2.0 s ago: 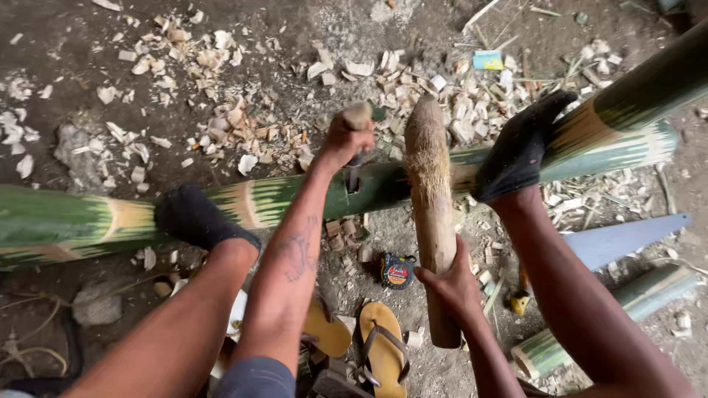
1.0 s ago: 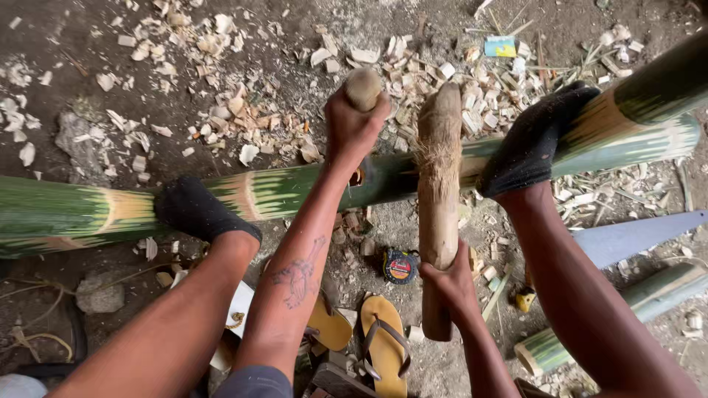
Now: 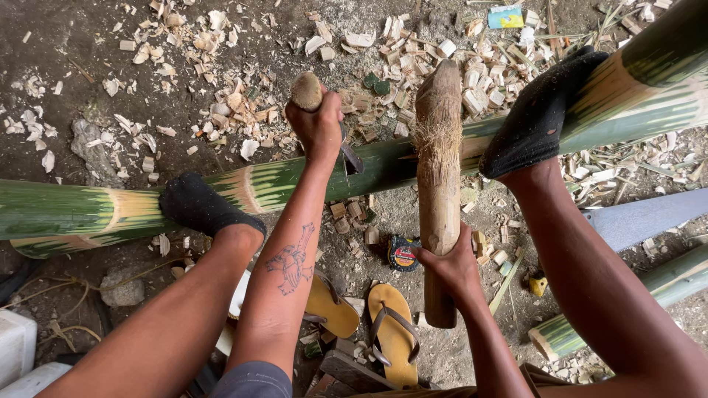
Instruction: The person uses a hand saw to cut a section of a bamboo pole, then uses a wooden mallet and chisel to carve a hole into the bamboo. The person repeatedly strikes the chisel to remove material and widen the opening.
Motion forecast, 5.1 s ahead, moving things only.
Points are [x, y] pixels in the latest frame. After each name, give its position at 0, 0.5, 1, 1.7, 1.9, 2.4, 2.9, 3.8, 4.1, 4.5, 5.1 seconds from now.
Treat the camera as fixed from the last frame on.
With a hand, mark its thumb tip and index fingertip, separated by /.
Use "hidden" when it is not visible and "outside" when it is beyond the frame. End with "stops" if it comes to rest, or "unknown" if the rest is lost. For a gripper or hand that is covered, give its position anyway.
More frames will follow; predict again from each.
wooden club mallet: [439, 188] [542, 119] outside [404, 130] [448, 124] [430, 188] [432, 184] [567, 138] [411, 157] [482, 134] [420, 187]
wooden-handled chisel: [323, 119] [356, 135] [368, 125] [357, 119] [354, 118] [344, 98] [346, 118] [368, 147] [367, 149] [377, 153] [326, 177]
left hand: [335, 95]/[331, 98] [376, 113]/[367, 100] [392, 116]/[377, 105] [392, 112]/[370, 95] [375, 104]/[363, 99] [374, 86]/[367, 84] [365, 100]/[363, 104] [388, 151]/[386, 139] [390, 140]/[382, 141] [391, 145]/[392, 135] [337, 156]/[332, 157]
right hand: [414, 251]/[453, 226] [467, 247]/[577, 155] outside [442, 232]/[459, 150] [448, 237]/[496, 168] [421, 254]/[457, 209] [423, 254]/[464, 207] [497, 276]/[596, 189] [449, 282]/[483, 206] [452, 266]/[505, 194] [408, 257]/[457, 215]

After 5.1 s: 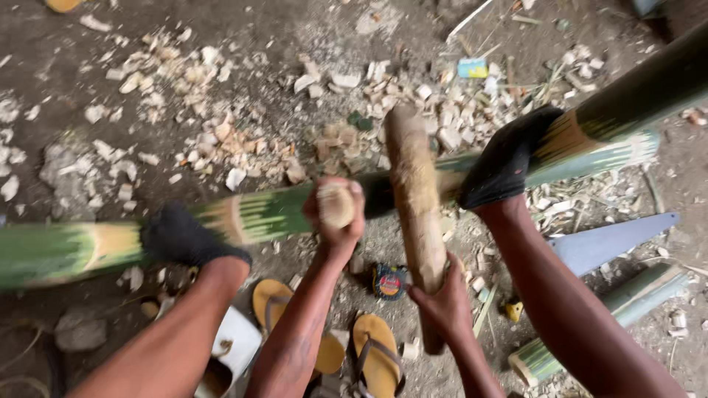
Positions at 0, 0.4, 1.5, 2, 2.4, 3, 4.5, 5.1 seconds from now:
wooden club mallet: [418, 216] [435, 210] [437, 169] [428, 191] [433, 209] [436, 211] [375, 140] [295, 69]
wooden-handled chisel: [337, 207] [365, 146] [362, 176] [344, 172] [393, 193] [316, 156] [289, 166] [293, 164]
left hand: [348, 187]/[343, 187] [389, 134]/[385, 135] [380, 178]/[376, 174] [359, 151]/[345, 145] [409, 186]/[399, 176] [335, 137]/[308, 129] [289, 142]/[282, 140] [296, 149]/[285, 146]
right hand: [407, 284]/[453, 244] [415, 273]/[444, 251] [441, 301]/[502, 219] [419, 287]/[463, 239] [414, 277]/[456, 242] [413, 277]/[456, 249] [401, 273]/[444, 182] [327, 221]/[285, 87]

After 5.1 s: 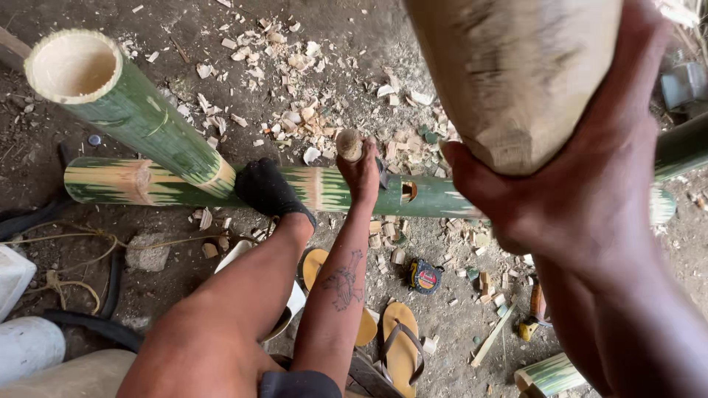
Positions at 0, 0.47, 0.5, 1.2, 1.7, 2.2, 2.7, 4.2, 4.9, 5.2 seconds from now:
wooden club mallet: [514, 61] [510, 70] [533, 70] [365, 141] [371, 131] [369, 148] [377, 150] [463, 222] stops
wooden-handled chisel: [360, 157] [360, 157] [358, 158] hidden hidden hidden hidden [440, 184] [431, 178] [429, 175]
left hand: [368, 145]/[355, 140] [367, 144]/[351, 138] [367, 144]/[351, 138] [377, 143]/[361, 135] [385, 139]/[375, 133] [373, 150]/[355, 136] [377, 149]/[368, 144] [406, 142]/[430, 146] [399, 128]/[426, 125] [401, 133]/[414, 131]
right hand: [475, 176]/[506, 70] [437, 163]/[469, 62] [439, 166]/[465, 77] [436, 214]/[426, 150] [438, 213]/[432, 147] [453, 191]/[424, 142] [455, 205]/[437, 155] [447, 281]/[475, 252] stops

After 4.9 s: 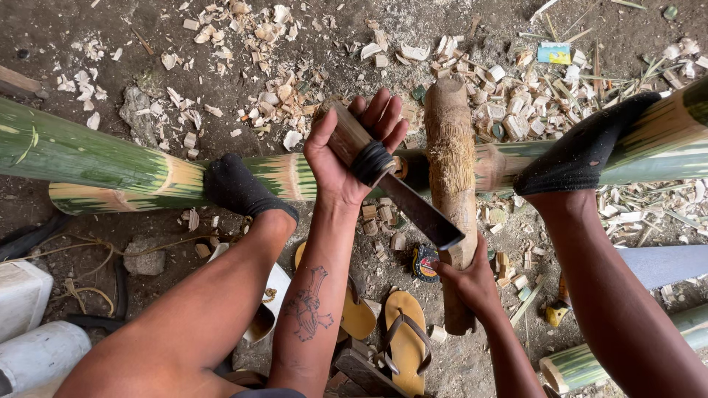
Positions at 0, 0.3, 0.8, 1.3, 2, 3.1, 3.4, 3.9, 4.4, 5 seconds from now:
wooden club mallet: [454, 197] [454, 195] [453, 200] [451, 196] [452, 193] [378, 78] [319, 63] [393, 105] [455, 185] [457, 196]
wooden-handled chisel: [376, 168] [372, 165] [364, 138] [335, 136] [330, 142] [335, 139] [339, 137] [352, 127] [415, 158] [377, 115]
left hand: [331, 113]/[360, 104] [331, 119]/[348, 113] [398, 130]/[389, 120] [345, 112]/[340, 112] [338, 125]/[334, 124] [348, 130]/[342, 118] [354, 124]/[344, 115] [376, 129]/[372, 110] [433, 169]/[431, 152] [398, 99]/[387, 85]
right hand: [434, 266]/[475, 232] [434, 267]/[473, 232] [433, 268]/[474, 233] [432, 268]/[473, 231] [432, 268]/[474, 230] [394, 223]/[455, 95] [402, 228]/[451, 74] [443, 254]/[484, 173] [440, 261]/[479, 228] [437, 263]/[484, 228]

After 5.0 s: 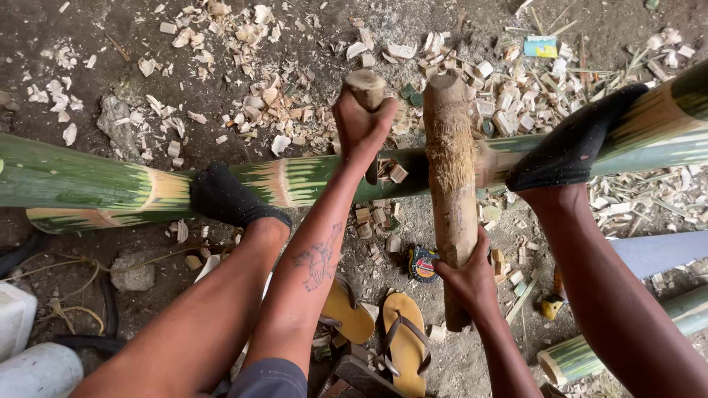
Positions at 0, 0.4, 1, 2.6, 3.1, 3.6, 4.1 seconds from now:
wooden club mallet: [454, 193] [455, 189] [456, 195] [372, 128] [469, 203] [469, 153] [367, 134]
wooden-handled chisel: [367, 116] [367, 118] [363, 117] hidden [378, 118] [349, 140] [344, 148]
left hand: [388, 98]/[376, 84] [387, 95]/[379, 92] [383, 97]/[377, 97] [396, 137]/[385, 126] [398, 102]/[386, 91] [364, 119]/[356, 117] [376, 132]/[365, 134]
right hand: [436, 263]/[482, 225] [436, 264]/[481, 225] [437, 268]/[485, 229] [456, 234]/[453, 167] [454, 267]/[502, 221] [454, 260]/[510, 198] [442, 246]/[460, 148]

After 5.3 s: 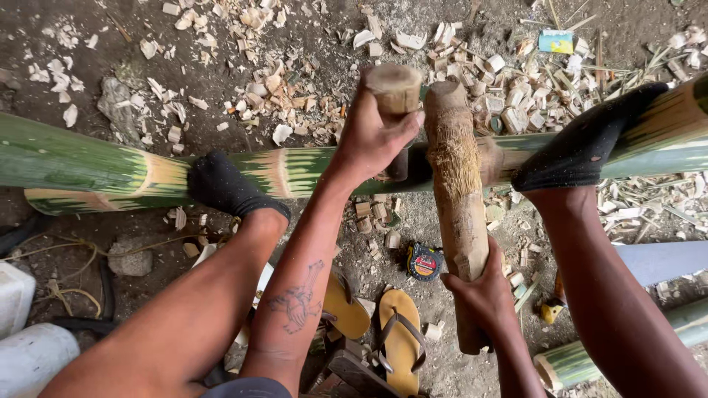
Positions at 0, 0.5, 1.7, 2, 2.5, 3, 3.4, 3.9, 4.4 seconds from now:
wooden club mallet: [459, 205] [460, 206] [566, 142] [406, 159] [324, 112] [290, 140] [274, 147] [271, 150] [282, 146]
wooden-handled chisel: [394, 114] [394, 125] [389, 143] [370, 157] [240, 122] [220, 143] [201, 164] [213, 171] [215, 161]
left hand: [427, 117]/[405, 86] [417, 128]/[416, 119] [415, 142]/[416, 133] [397, 140]/[396, 130] [209, 102]/[206, 103] [197, 127]/[192, 130] [191, 147]/[180, 149] [197, 159]/[182, 162] [204, 141]/[194, 147]
right hand: [445, 278]/[491, 236] [443, 281]/[490, 237] [509, 298]/[571, 220] [434, 259]/[474, 179] [346, 204]/[366, 135] [297, 195]/[305, 134] [275, 196]/[296, 147] [269, 194]/[296, 146] [284, 193]/[308, 146]

